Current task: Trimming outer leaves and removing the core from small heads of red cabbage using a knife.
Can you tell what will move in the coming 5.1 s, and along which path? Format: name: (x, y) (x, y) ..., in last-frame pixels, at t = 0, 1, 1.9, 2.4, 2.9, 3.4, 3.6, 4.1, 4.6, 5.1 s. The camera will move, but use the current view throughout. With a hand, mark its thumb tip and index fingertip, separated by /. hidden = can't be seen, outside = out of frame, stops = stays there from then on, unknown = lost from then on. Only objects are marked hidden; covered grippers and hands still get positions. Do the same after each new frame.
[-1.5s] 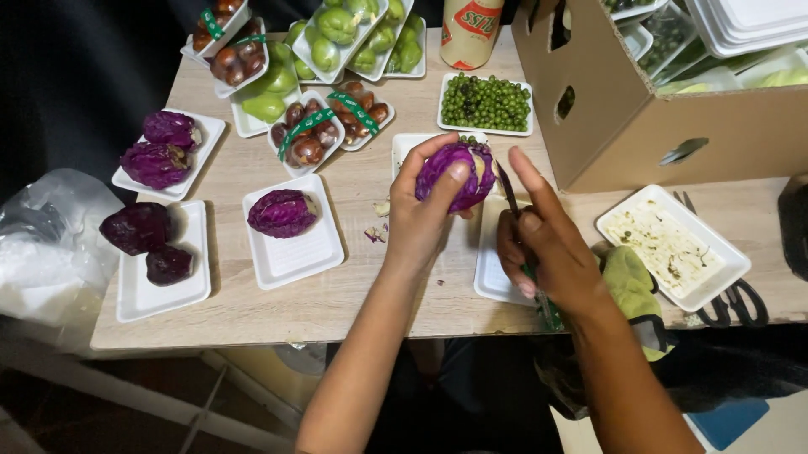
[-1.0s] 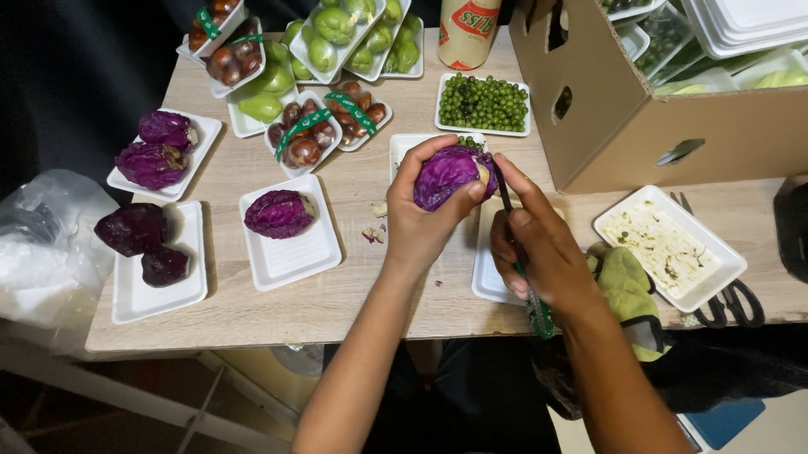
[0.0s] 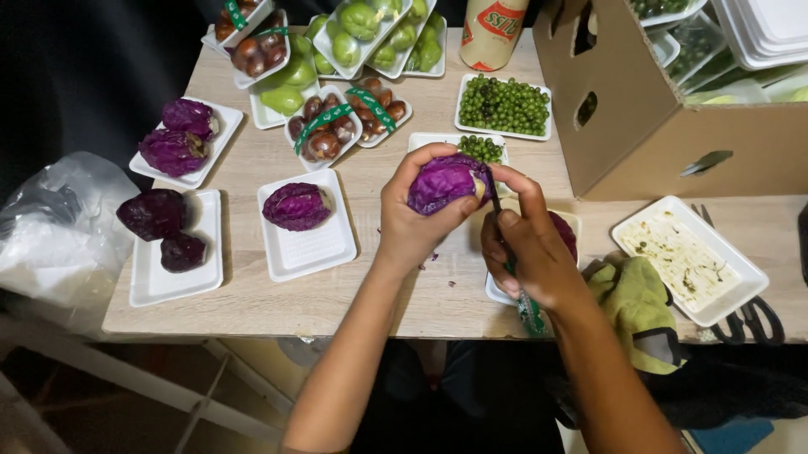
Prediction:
small red cabbage head: (449, 184) (435, 194) (447, 188) (465, 193) (451, 194) (440, 197) (441, 198) (450, 204) stops
knife with green handle: (509, 252) (498, 262) (491, 235) (500, 212) (531, 260) (496, 288) (487, 248) (496, 253) (506, 255) (511, 259)
left hand: (479, 200)/(449, 150) (468, 211)/(433, 161) (456, 191)/(440, 154) (475, 196)/(455, 160) (466, 201)/(444, 163) (425, 182)/(432, 170) (430, 182)/(435, 170) (439, 185)/(448, 177) (445, 187)/(451, 180) (446, 186)/(452, 181)
right hand: (510, 214)/(488, 172) (493, 225)/(475, 177) (488, 227)/(484, 170) (492, 216)/(495, 166) (518, 211)/(494, 180) (475, 237)/(482, 213) (481, 234)/(479, 185) (493, 229)/(476, 184) (498, 226)/(477, 182) (500, 226)/(480, 183)

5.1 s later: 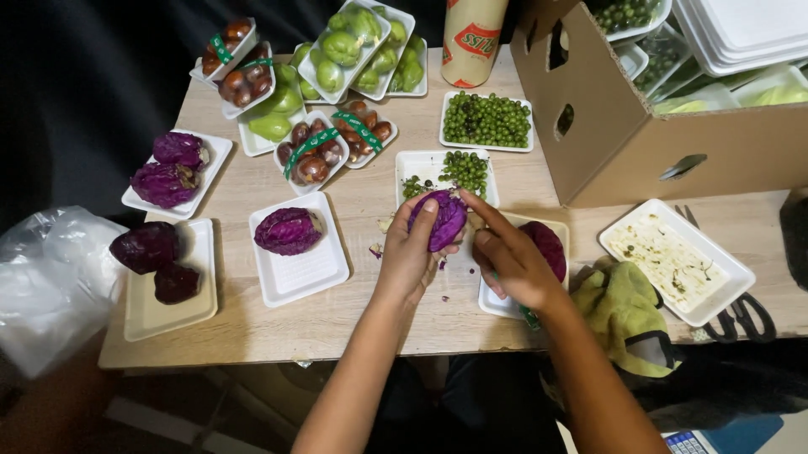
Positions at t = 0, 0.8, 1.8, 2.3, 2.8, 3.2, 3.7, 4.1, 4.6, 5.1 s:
small red cabbage head: (439, 218) (430, 222) (427, 220) (428, 217) (426, 221) (422, 230) (409, 222) (411, 220) (416, 220) (409, 222)
knife with green handle: (497, 270) (509, 266) (475, 254) (473, 244) (469, 236) (481, 260) (470, 288) (446, 246) (443, 233) (472, 294)
left hand: (430, 202)/(436, 196) (457, 250)/(430, 196) (471, 241)/(434, 192) (465, 236)/(426, 191) (458, 241)/(425, 202) (448, 261)/(425, 208) (382, 213)/(413, 208) (384, 198)/(425, 218) (394, 205)/(417, 210) (384, 203)/(435, 208)
right hand: (484, 238)/(462, 197) (511, 239)/(490, 193) (457, 262)/(450, 200) (460, 250)/(459, 183) (457, 236)/(447, 195) (472, 216)/(453, 208) (441, 236)/(435, 225) (450, 260)/(441, 207) (441, 240)/(433, 193) (451, 239)/(448, 207)

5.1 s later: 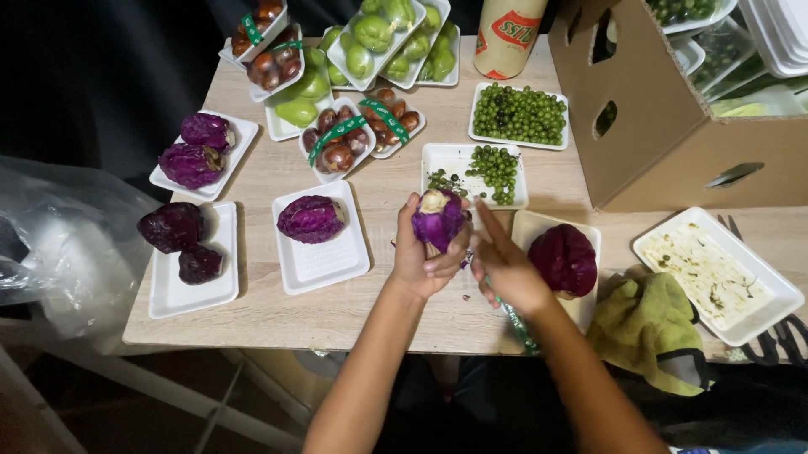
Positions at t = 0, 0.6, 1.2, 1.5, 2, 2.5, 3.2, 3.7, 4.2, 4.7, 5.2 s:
small red cabbage head: (438, 218) (444, 233) (443, 217) (431, 191) (429, 203) (431, 207) (433, 211) (436, 216) (432, 217) (429, 216) (414, 216)
knife with green handle: (497, 296) (498, 294) (499, 289) (500, 258) (478, 251) (481, 249) (481, 242) (508, 285) (492, 301) (482, 295) (449, 255)
left hand: (414, 197)/(467, 205) (423, 203)/(465, 210) (428, 205)/(451, 187) (439, 205)/(426, 164) (443, 214)/(432, 170) (447, 218)/(440, 176) (450, 220)/(441, 184) (454, 221)/(437, 186) (424, 213)/(430, 187) (414, 205)/(427, 188) (399, 205)/(411, 193)
right hand: (480, 238)/(478, 204) (478, 244)/(469, 219) (486, 234)/(482, 187) (493, 235)/(486, 175) (470, 249)/(465, 186) (475, 248)/(467, 189) (467, 239)/(459, 189) (494, 228)/(471, 193) (473, 248)/(468, 231) (463, 247)/(464, 217) (451, 266)/(450, 232)

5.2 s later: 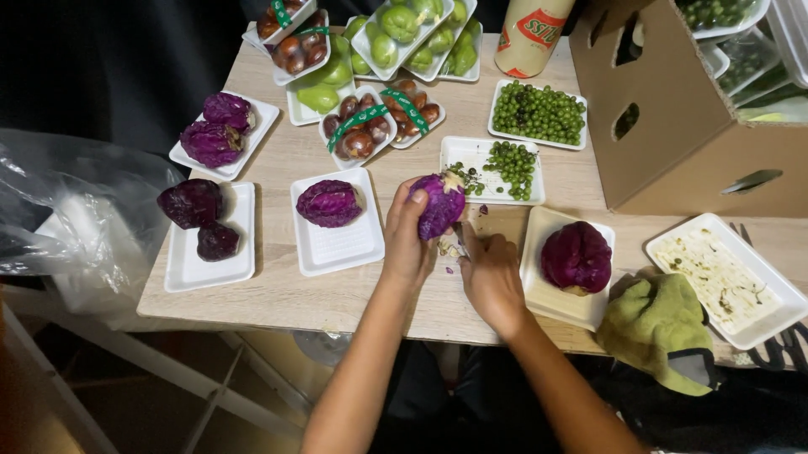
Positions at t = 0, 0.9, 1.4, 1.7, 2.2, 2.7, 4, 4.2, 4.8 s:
knife with green handle: (465, 247) (493, 283) stops
left hand: (423, 192)/(434, 182) (459, 214)/(448, 190) (431, 191)/(450, 199) (427, 196)/(447, 198) (449, 234)/(437, 190) (462, 237)/(436, 202) (461, 240)/(443, 175) (457, 244)/(426, 162) (443, 229)/(394, 161)
right hand: (464, 259)/(466, 225) (478, 213)/(479, 209) (478, 212)/(474, 195) (469, 213)/(470, 196) (477, 215)/(479, 193) (467, 221)/(474, 183) (467, 217)/(471, 175) (472, 219)/(475, 178) (461, 220)/(469, 190)

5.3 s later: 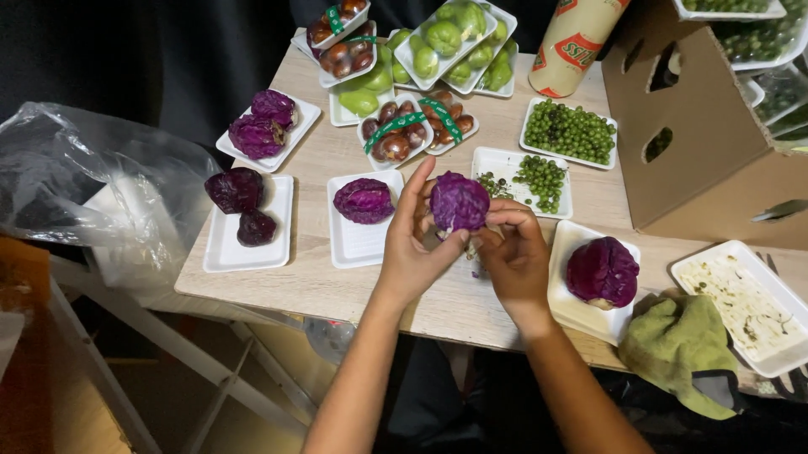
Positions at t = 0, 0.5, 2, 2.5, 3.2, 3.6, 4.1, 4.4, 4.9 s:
small red cabbage head: (460, 203) (455, 208) (457, 209) (443, 203) (452, 202) (446, 201) (419, 232) (379, 244) (369, 241)
left hand: (471, 234)/(433, 161) (458, 235)/(437, 172) (453, 231)/(442, 186) (438, 223)/(422, 179) (462, 232)/(420, 177) (449, 228)/(408, 179) (416, 245)/(395, 217) (384, 267)/(361, 225) (369, 267)/(348, 228)
right hand: (473, 235)/(491, 221) (489, 217)/(497, 216) (504, 196)/(503, 196) (475, 236)/(474, 234) (482, 204)/(483, 183) (489, 198)/(487, 176) (442, 264)/(439, 219) (416, 256)/(413, 216) (425, 246)/(416, 227)

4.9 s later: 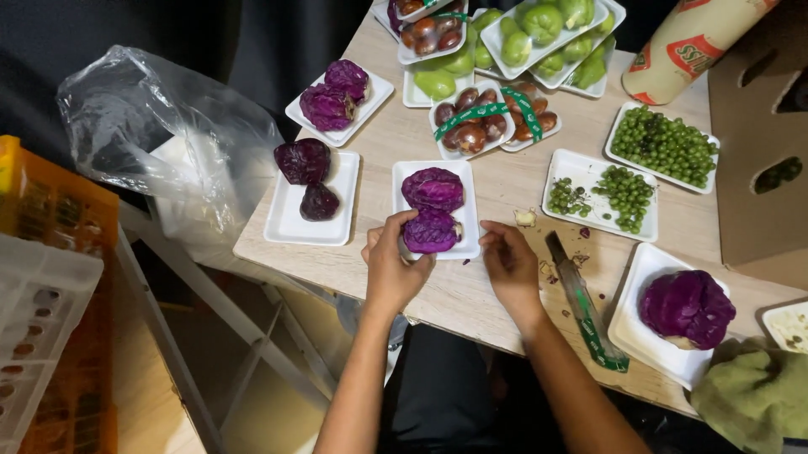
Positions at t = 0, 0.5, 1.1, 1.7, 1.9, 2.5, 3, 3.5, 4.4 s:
white foam tray: (312, 199) (312, 199) (312, 199) (312, 199) (312, 199) (312, 199) (310, 197) (311, 201) (333, 197)
small dark beetroot: (319, 203) (319, 203) (319, 203) (319, 203) (319, 203) (319, 203) (318, 201) (318, 202) (341, 202)
left hand: (431, 260)/(417, 216) (448, 262)/(427, 220) (434, 250)/(422, 218) (388, 241)/(370, 216) (310, 229)/(276, 214) (300, 162)/(265, 153) (268, 166)/(244, 170) (325, 155)/(286, 179) (311, 152)/(291, 150)
right hand: (489, 246)/(484, 225) (482, 249)/(483, 228) (480, 248)/(483, 239) (495, 254)/(495, 240) (501, 254)/(494, 241) (490, 250)/(487, 248) (487, 252)/(485, 245) (486, 255)/(486, 247) (483, 229)/(487, 215)

